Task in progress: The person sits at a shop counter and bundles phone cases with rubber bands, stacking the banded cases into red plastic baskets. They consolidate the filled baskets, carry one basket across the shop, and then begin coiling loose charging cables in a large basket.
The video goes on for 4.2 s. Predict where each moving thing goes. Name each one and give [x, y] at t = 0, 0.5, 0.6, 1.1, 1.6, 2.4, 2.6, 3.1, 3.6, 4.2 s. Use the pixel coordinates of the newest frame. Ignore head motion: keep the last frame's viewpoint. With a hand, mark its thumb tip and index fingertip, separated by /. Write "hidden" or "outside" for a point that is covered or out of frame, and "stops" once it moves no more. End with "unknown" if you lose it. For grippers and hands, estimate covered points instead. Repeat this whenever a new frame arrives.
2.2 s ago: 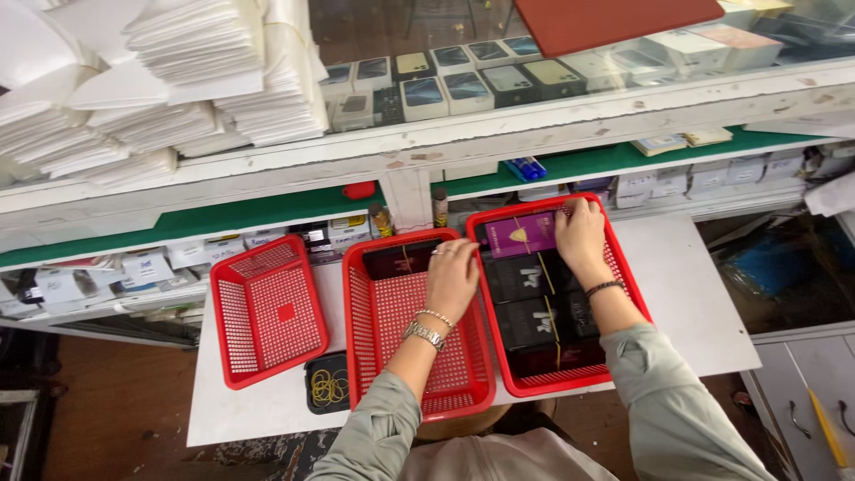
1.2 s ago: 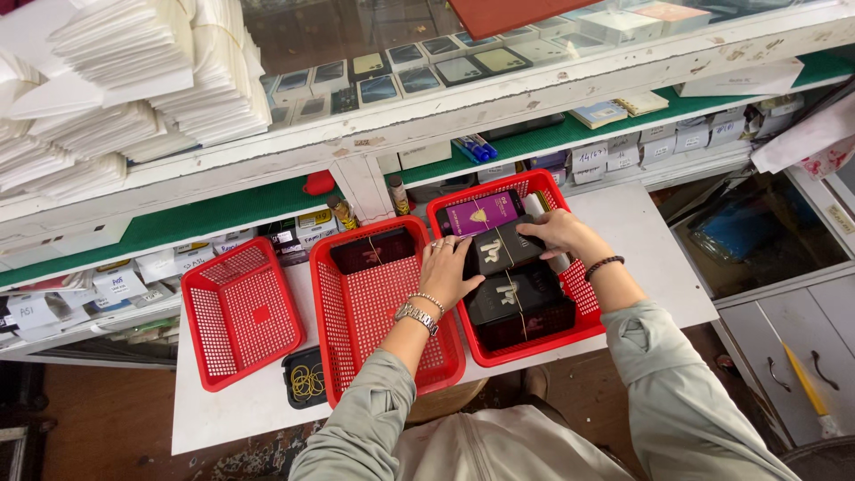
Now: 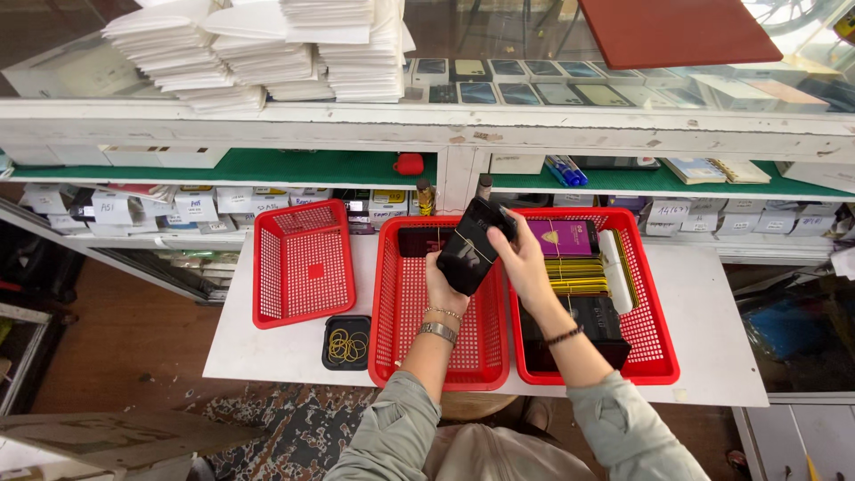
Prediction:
banded black case bundle: [474, 246] [465, 280] [457, 289] [438, 253] [450, 256] [427, 239] stops
banded black case bundle: [585, 321] [585, 321] [585, 321] [585, 321] [585, 321] [570, 314] [573, 310] [474, 251] [433, 244] [430, 256]
left hand: [440, 246]/[460, 240] [427, 255]/[442, 266] [432, 264]/[439, 272] [411, 259]/[415, 250] [428, 282]/[432, 236] [525, 335]/[522, 281] [529, 312]/[526, 268] [437, 250]/[429, 230] [427, 274]/[419, 239] [439, 297]/[441, 270]
right hand: [492, 236]/[493, 217] [494, 271]/[490, 245] [484, 280]/[480, 260] [470, 262]/[463, 250] [467, 260]/[476, 240] [561, 292]/[589, 275] [572, 285]/[577, 273] [506, 248]/[503, 227] [463, 259]/[455, 245] [486, 244]/[494, 229]

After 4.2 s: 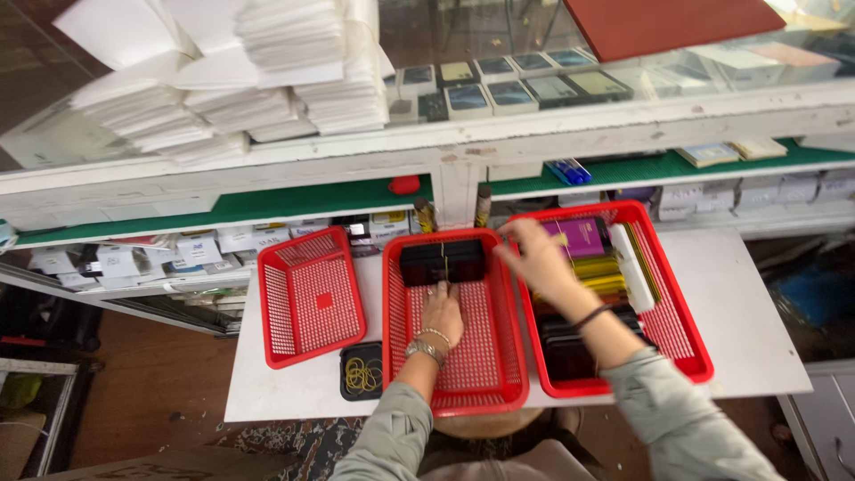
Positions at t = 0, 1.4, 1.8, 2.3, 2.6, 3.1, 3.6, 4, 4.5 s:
banded black case bundle: [572, 362] [639, 351] [498, 276] [431, 267] [424, 262] [422, 268] [437, 270] [444, 273] [437, 269]
left hand: [457, 306]/[456, 279] [570, 332]/[566, 314] [458, 261]/[452, 241] [438, 261]/[450, 264] [437, 262]/[445, 274] [436, 272]/[439, 273] [431, 259]/[440, 281] [427, 260]/[435, 272] [502, 253]/[508, 261]
right hand: [500, 249]/[506, 233] [630, 328]/[638, 311] [515, 265]/[515, 251] [464, 280]/[459, 250] [457, 281]/[456, 238] [458, 285]/[453, 248] [469, 259]/[491, 232] [464, 260]/[479, 242] [573, 224]/[600, 220]

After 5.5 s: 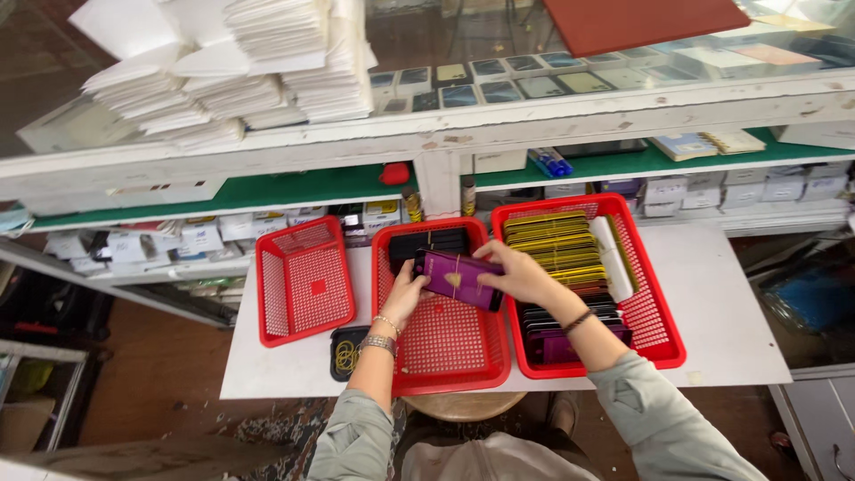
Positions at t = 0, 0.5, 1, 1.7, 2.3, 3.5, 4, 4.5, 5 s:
banded purple case bundle: [458, 279] [424, 272] [440, 265] stops
banded purple case bundle: [561, 347] [561, 347] [561, 347] [601, 349] [588, 312] [434, 279] [435, 275] [440, 277] [445, 275]
left hand: [429, 272]/[430, 259] [440, 274]/[444, 270] [467, 266]/[474, 266] [549, 351]/[557, 322] [528, 286]/[548, 290] [412, 264]/[435, 267] [433, 254]/[433, 263] [416, 263]/[422, 270] [552, 306]/[555, 300]
right hand: [480, 277]/[478, 257] [466, 273]/[451, 253] [554, 247]/[555, 239] [608, 351]/[606, 331] [580, 272]/[572, 261] [485, 246]/[482, 247] [474, 259]/[492, 254] [465, 260]/[484, 254] [602, 326]/[599, 308]

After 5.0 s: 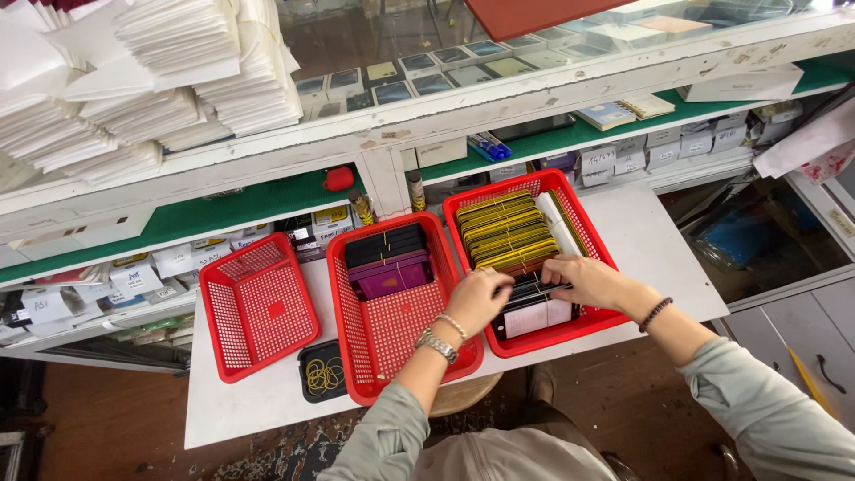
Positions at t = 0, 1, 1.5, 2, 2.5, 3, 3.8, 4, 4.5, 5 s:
banded black-and-white case bundle: [537, 311] [548, 311] [544, 311] [499, 254] [397, 287] [399, 281] [410, 282] [411, 281] [385, 279] [385, 279]
left hand: [507, 287]/[509, 281] [515, 336]/[516, 304] [503, 327]/[510, 313] [464, 280]/[470, 256] [378, 303]/[385, 279] [387, 302]/[382, 254] [424, 302]/[400, 242] [423, 304]/[402, 245] [504, 300]/[501, 286] [499, 300]/[502, 295]
right hand: [554, 297]/[550, 281] [562, 318]/[553, 285] [560, 322]/[553, 301] [532, 262]/[527, 242] [436, 290]/[426, 271] [421, 290]/[442, 248] [439, 257]/[440, 234] [500, 228]/[497, 216] [542, 292]/[540, 275] [557, 295]/[552, 277]

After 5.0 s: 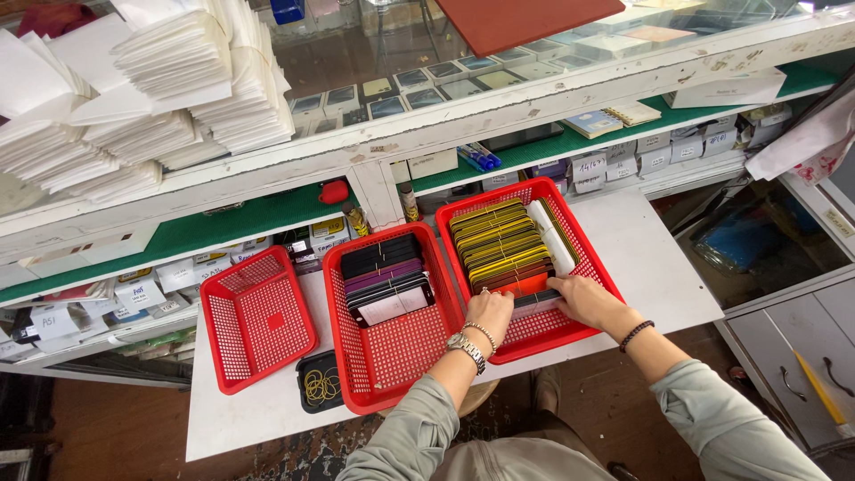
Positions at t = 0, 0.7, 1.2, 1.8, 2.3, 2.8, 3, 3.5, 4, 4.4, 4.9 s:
banded black-and-white case bundle: [533, 299] [382, 302] [399, 298] [395, 302] [396, 298] [376, 301] stops
white case bundle: [550, 237] [550, 237] [550, 237] [550, 237] [550, 237] [545, 223] [541, 221] [543, 233] [453, 233] [373, 299] [380, 312]
left hand: [500, 308]/[503, 304] [367, 315]/[373, 297] [397, 315]/[400, 271] [403, 320]/[392, 270] [386, 312]/[405, 264] [445, 280]/[426, 239] [505, 287]/[501, 256] [512, 291]/[507, 272] [470, 208]/[464, 217] [360, 284]/[387, 285] [383, 290]/[391, 294]
right hand: [557, 303]/[552, 285] [428, 299]/[428, 282] [439, 304]/[422, 288] [445, 305]/[419, 262] [439, 308]/[416, 265] [550, 230]/[556, 220] [552, 234]/[552, 225] [545, 229]/[557, 226] [481, 245]/[487, 229] [417, 292]/[410, 280] [433, 311]/[401, 287]

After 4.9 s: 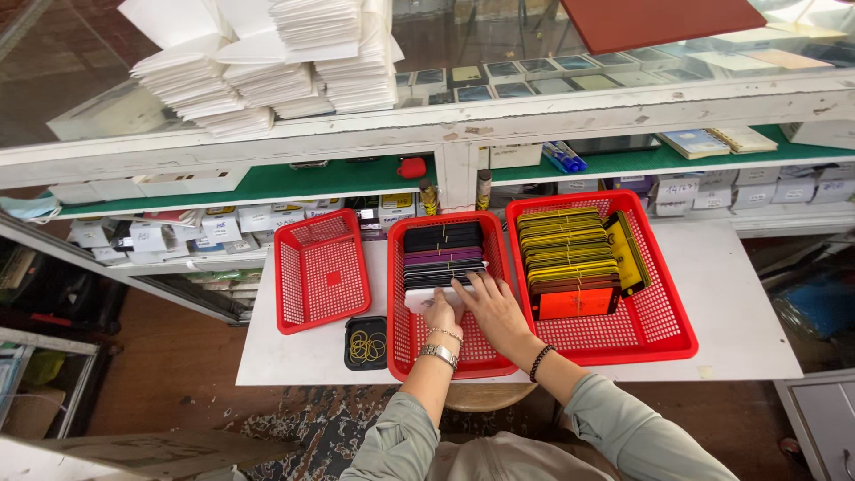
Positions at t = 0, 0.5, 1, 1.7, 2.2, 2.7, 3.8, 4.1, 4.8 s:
banded orange case bundle: [576, 301] [570, 307] [579, 308] [591, 292] [454, 312] [457, 311] [451, 306] stops
banded yellow case bundle: hidden hidden hidden [576, 285] [576, 285] [576, 285] [575, 288] [576, 298] [444, 323]
left hand: [435, 277]/[440, 283] [490, 275]/[468, 253] [543, 300]/[548, 288] [552, 299]/[557, 299] [420, 319]/[436, 308] [437, 301]/[456, 263] [542, 290]/[544, 284] [543, 296]/[543, 301] [415, 326]/[425, 322]
right hand: [482, 309]/[455, 278] [586, 285]/[589, 280] [591, 312]/[591, 289] [616, 308]/[611, 295] [488, 323]/[479, 306] [491, 323]/[471, 297] [585, 305]/[585, 276] [590, 307]/[589, 290] [479, 322]/[471, 307]

